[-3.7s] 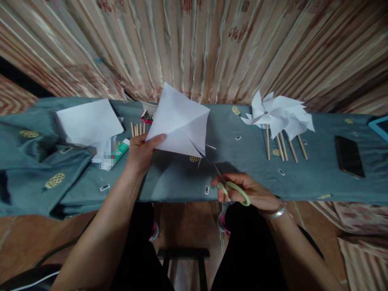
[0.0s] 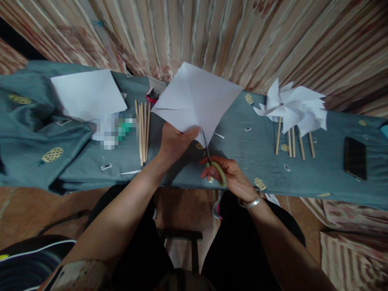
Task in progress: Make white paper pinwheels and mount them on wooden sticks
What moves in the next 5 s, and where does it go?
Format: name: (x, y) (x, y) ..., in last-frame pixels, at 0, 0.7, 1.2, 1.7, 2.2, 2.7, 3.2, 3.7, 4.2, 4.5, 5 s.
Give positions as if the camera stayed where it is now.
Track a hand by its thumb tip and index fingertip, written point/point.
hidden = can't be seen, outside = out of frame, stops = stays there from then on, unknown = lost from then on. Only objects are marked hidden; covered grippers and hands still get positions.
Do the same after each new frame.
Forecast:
creased white paper square: (194, 105) (193, 104) (192, 104) (192, 104) (193, 107) (193, 108) (193, 107) (195, 111) (195, 112) (198, 116) (197, 117)
left hand: (199, 128)/(193, 127) (197, 128)/(192, 126) (195, 128)/(191, 123) (195, 127)/(190, 124) (196, 129)/(192, 124) (196, 130)/(191, 125) (195, 128)/(191, 124) (197, 132)/(193, 125) (197, 132)/(193, 124) (200, 137)/(195, 127) (200, 138)/(195, 129)

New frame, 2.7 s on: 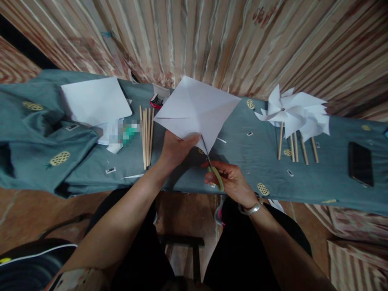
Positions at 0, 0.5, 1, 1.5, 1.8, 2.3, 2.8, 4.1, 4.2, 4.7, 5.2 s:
creased white paper square: (196, 114) (196, 113) (198, 117) (198, 118) (201, 122) (200, 123) (201, 124) (203, 124) (203, 125) (205, 126) (206, 127)
left hand: (199, 135)/(194, 131) (198, 134)/(194, 130) (200, 137)/(196, 130) (200, 137)/(196, 130) (203, 142)/(198, 133) (203, 143)/(198, 134) (204, 144)/(199, 135) (206, 145)/(199, 136) (206, 145)/(200, 136) (207, 146)/(202, 138) (207, 147)/(203, 139)

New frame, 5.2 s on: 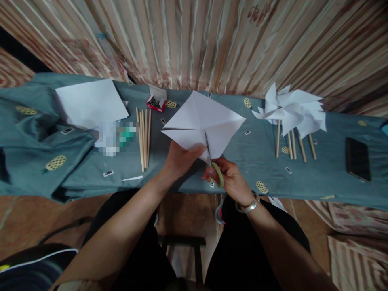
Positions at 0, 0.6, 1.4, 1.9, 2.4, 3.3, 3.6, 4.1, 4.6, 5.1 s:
creased white paper square: (202, 127) (201, 126) (199, 127) (179, 117) (216, 149) (245, 134) (248, 137) (254, 117) (212, 110) (184, 95)
scissors with light green handles: (211, 160) (210, 160) (208, 160) (221, 175) (265, 144) (292, 138) (295, 141) (297, 133) (253, 127) (218, 159)
left hand: (205, 147)/(200, 139) (205, 147)/(200, 146) (204, 146)/(199, 148) (185, 136)/(179, 128) (204, 158)/(200, 155) (226, 149)/(224, 141) (226, 150)/(221, 142) (231, 142)/(227, 135) (225, 132)/(216, 124) (197, 120)/(192, 118)
right hand: (203, 168)/(202, 167) (204, 167)/(205, 174) (199, 170)/(200, 168) (221, 187)/(213, 185) (261, 151)/(246, 145) (267, 144)/(271, 143) (270, 147)/(273, 142) (271, 132)/(274, 134) (236, 128)/(235, 132) (213, 166)/(206, 166)

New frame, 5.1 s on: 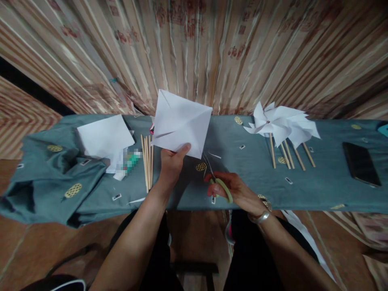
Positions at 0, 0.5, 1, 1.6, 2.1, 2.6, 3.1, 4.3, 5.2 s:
creased white paper square: (181, 125) (191, 128) (194, 129) (194, 128) (193, 129) (195, 129) (201, 133) (204, 138) (209, 139)
scissors with light green handles: (214, 177) (216, 175) (217, 175) (217, 177) (217, 177) (217, 176) (221, 177) stops
left hand: (193, 144)/(189, 142) (202, 148)/(198, 146) (205, 150)/(201, 149) (205, 150)/(201, 148) (204, 150)/(200, 147) (206, 149)/(202, 149) (209, 155)/(206, 157) (213, 160)/(208, 157) (215, 162)/(210, 156)
right hand: (209, 185)/(205, 184) (213, 181)/(209, 186) (213, 185)/(210, 185) (209, 193)/(209, 184) (209, 194)/(209, 184) (210, 194)/(210, 185) (214, 195)/(212, 186) (213, 195)/(210, 185) (213, 194)/(216, 183)

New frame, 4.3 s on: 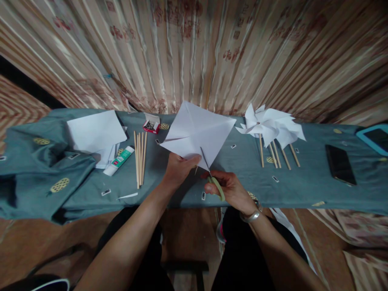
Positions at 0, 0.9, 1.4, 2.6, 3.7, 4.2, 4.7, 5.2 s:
creased white paper square: (195, 135) (199, 136) (200, 137) (200, 138) (184, 131) (206, 154) (217, 148) (198, 142)
scissors with light green handles: (211, 175) (211, 173) (212, 172) (212, 172) (209, 182) (251, 149) (249, 146) (232, 148)
left hand: (202, 156)/(199, 154) (204, 158)/(200, 153) (206, 161)/(202, 156) (207, 163)/(203, 158) (193, 153)/(188, 145) (202, 173)/(201, 164) (196, 155)/(205, 154) (204, 154)/(196, 145)
right hand: (201, 190)/(200, 181) (201, 189)/(206, 179) (202, 186)/(204, 178) (203, 187)/(201, 177) (202, 198)/(202, 187) (232, 160)/(238, 149) (232, 152)/(236, 152) (220, 153)/(221, 156)

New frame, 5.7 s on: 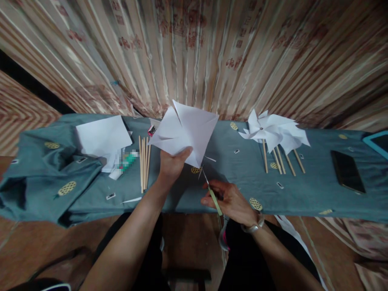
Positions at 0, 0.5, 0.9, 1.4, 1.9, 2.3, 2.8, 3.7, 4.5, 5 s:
creased white paper square: (185, 133) (191, 137) (191, 138) (189, 137) (190, 137) (190, 138) (196, 141) (196, 143) (199, 145) (200, 145)
left hand: (194, 147)/(185, 140) (200, 151)/(192, 144) (199, 151)/(190, 142) (197, 151)/(187, 140) (196, 151)/(189, 145) (196, 152)/(190, 147) (200, 157)/(194, 150) (201, 159)/(196, 155) (204, 162)/(199, 154) (205, 163)/(199, 157)
right hand: (200, 202)/(202, 192) (202, 198)/(203, 194) (202, 200)/(204, 194) (200, 199)/(201, 191) (200, 199)/(201, 191) (200, 198)/(202, 190) (202, 196)/(201, 190) (202, 196)/(202, 188) (203, 195)/(204, 190) (204, 194)/(205, 180)

